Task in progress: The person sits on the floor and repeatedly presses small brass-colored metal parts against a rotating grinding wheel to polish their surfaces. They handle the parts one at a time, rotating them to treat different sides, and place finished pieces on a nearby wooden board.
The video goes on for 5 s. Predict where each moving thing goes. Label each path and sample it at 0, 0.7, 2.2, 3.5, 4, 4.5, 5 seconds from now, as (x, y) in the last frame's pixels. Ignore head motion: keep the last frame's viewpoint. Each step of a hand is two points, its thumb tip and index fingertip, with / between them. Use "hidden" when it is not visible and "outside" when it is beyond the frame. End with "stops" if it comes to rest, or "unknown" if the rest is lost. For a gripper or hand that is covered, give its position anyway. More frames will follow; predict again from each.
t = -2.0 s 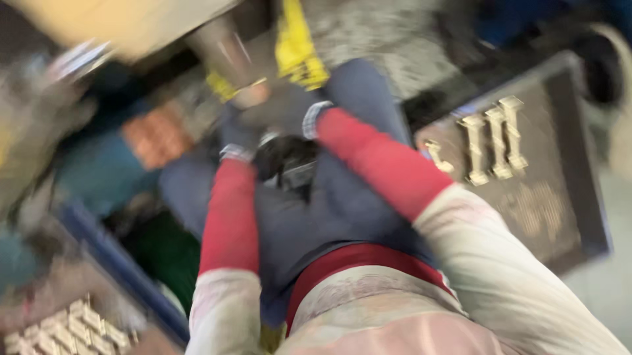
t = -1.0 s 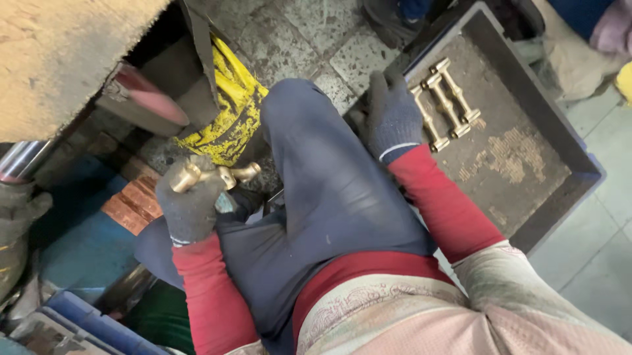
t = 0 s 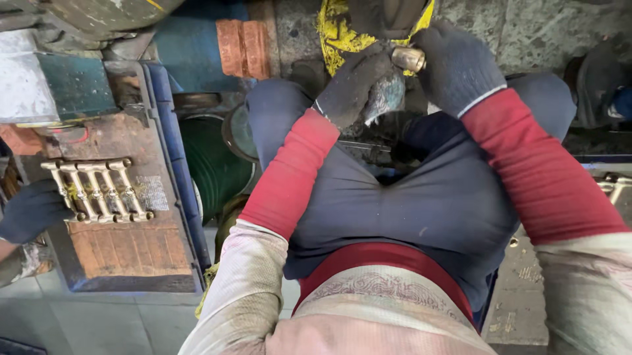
brass handle with T-shaped ends: (408, 59) (407, 50) (377, 96) (422, 76) (411, 43) (416, 44) (410, 72)
worn blue-gray cloth pad: (386, 96) (392, 84) (370, 79) (380, 89) (390, 82) (397, 78) (393, 83)
left hand: (387, 60)/(403, 57) (389, 57)/(393, 51) (379, 63)/(384, 58) (384, 52)/(404, 61) (385, 56)/(398, 43) stops
right hand: (424, 66)/(425, 49) (411, 76)/(422, 44) (369, 84)/(365, 77) (403, 109)/(394, 65) (426, 35)/(433, 32) (416, 52)/(418, 37) (390, 104)/(401, 70)

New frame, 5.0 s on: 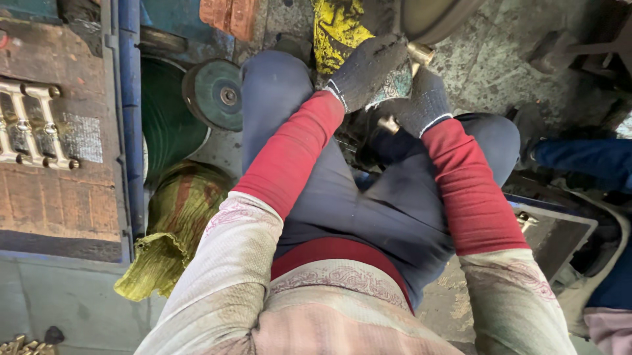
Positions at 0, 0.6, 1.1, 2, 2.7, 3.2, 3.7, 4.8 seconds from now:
brass handle with T-shaped ends: (410, 79) (392, 93) (394, 82) (414, 57) (422, 55) (412, 83) (394, 85) (425, 74)
worn blue-gray cloth pad: (394, 85) (392, 75) (369, 81) (391, 93) (398, 87) (389, 84) (377, 70) (397, 95)
left hand: (404, 53)/(408, 49) (400, 50)/(405, 52) (391, 66)/(400, 47) (386, 70)/(399, 61) (397, 69)/(410, 54) (398, 59)/(402, 54) (394, 51)/(397, 52) (415, 57)/(415, 72)
right hand: (381, 105)/(399, 75) (370, 101)/(372, 87) (366, 98)/(376, 76) (438, 55)/(439, 50) (425, 88)/(431, 69) (399, 105)/(412, 86) (385, 102)/(384, 96) (413, 96)/(431, 79)

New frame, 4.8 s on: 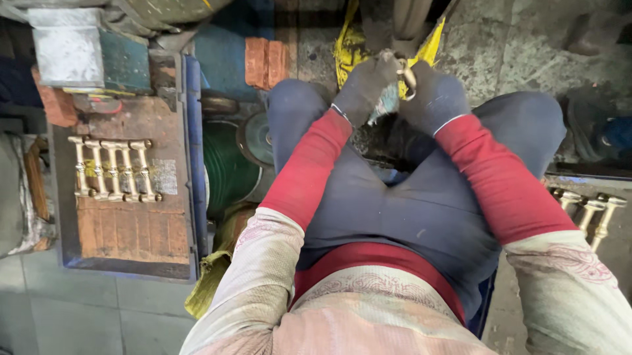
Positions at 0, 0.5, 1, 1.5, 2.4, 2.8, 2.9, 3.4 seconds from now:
brass handle with T-shaped ends: (407, 77) (406, 71) (411, 68) (411, 82) (390, 106) (373, 113) (381, 114) (606, 211)
worn blue-gray cloth pad: (386, 101) (386, 103) (392, 101) (397, 97) (376, 92) (355, 109) (351, 113) (368, 103)
left hand: (392, 64)/(398, 77) (382, 71)/(394, 77) (389, 70)/(399, 69) (398, 65)/(404, 67) (381, 73)/(395, 66) (368, 87)/(378, 82) (368, 93)/(376, 87) (376, 81)/(379, 87)
right hand: (400, 99)/(414, 80) (417, 75)/(423, 59) (414, 85)/(423, 67) (389, 111)/(387, 88) (380, 85)/(377, 88) (365, 102)/(356, 97) (375, 96)/(367, 108) (573, 207)/(585, 206)

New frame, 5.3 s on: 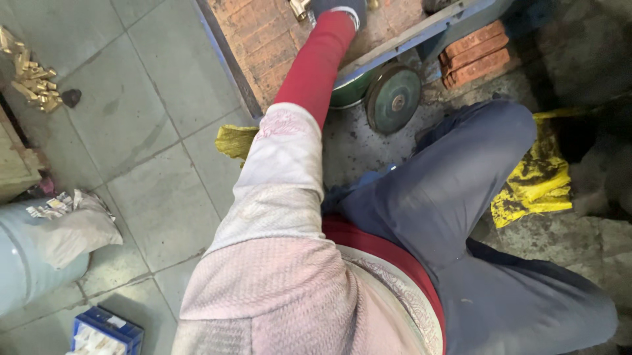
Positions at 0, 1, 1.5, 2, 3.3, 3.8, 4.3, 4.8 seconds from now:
brass handle with T-shaped ends: hidden outside (572, 190) (538, 173) (623, 203) (617, 217) (581, 218) (551, 211)
worn blue-gray cloth pad: hidden (536, 234) (534, 201) hidden (596, 211) (589, 218) (590, 211) (582, 205)
right hand: (594, 268)/(602, 272) (591, 203)/(592, 197) (599, 207)/(594, 215) outside outside (604, 226)/(626, 218) (554, 215)/(608, 204) (573, 206)/(575, 193)

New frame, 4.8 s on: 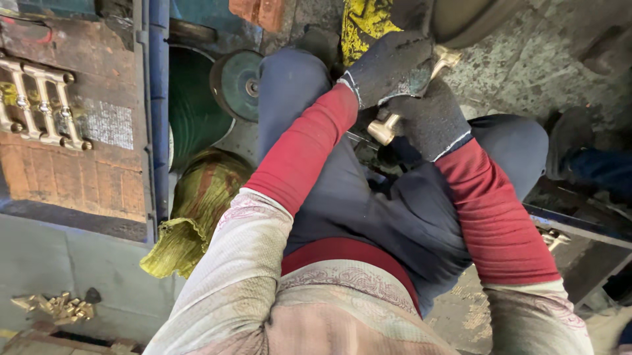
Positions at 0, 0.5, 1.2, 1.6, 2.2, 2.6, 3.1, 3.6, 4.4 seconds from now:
brass handle with T-shaped ends: (415, 94) (413, 79) (446, 101) (455, 57) (458, 57) (454, 71) (425, 101) (410, 101) (439, 67)
worn blue-gray cloth pad: (415, 81) (416, 86) (418, 93) (420, 91) (429, 93) (429, 92) (421, 86) (405, 74) (399, 83)
left hand: (421, 65)/(433, 50) (408, 61)/(419, 46) (448, 64)/(461, 49) (434, 51)/(452, 57) (441, 60)/(444, 66) (443, 55)/(446, 64) (432, 65)/(438, 60) (424, 70)/(434, 55) (414, 47)/(425, 49)
right hand: (393, 102)/(390, 87) (413, 77)/(410, 78) (430, 116)/(418, 108) (449, 65)/(464, 47) (458, 78)/(460, 61) (420, 98)/(432, 71) (401, 103)/(403, 82) (380, 102)/(390, 95) (420, 95)/(425, 71)

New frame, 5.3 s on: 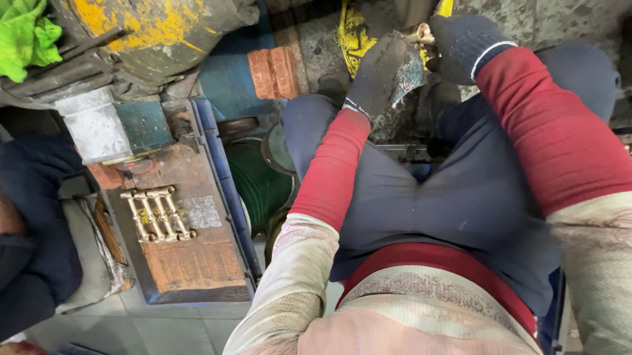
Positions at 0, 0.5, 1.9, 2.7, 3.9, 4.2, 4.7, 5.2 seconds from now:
brass handle with T-shaped ends: (422, 36) (420, 51) (421, 64) (427, 39) (400, 83) (401, 72) (479, 83) (413, 68)
worn blue-gray cloth pad: (408, 77) (403, 71) (398, 86) (414, 80) (389, 79) (383, 79) (381, 75) (400, 111)
left hand: (403, 52)/(411, 51) (400, 43)/(407, 38) (403, 53)/(406, 41) (407, 51)/(416, 49) (395, 54)/(405, 43) (392, 42)/(401, 48) (384, 60)/(384, 57) (417, 85)/(420, 68)
right hand: (437, 62)/(442, 33) (408, 91)/(408, 69) (422, 79)/(416, 59) (430, 71)/(434, 54) (365, 112)/(371, 92) (380, 77)/(385, 61) (497, 65)/(470, 69) (397, 110)/(416, 60)

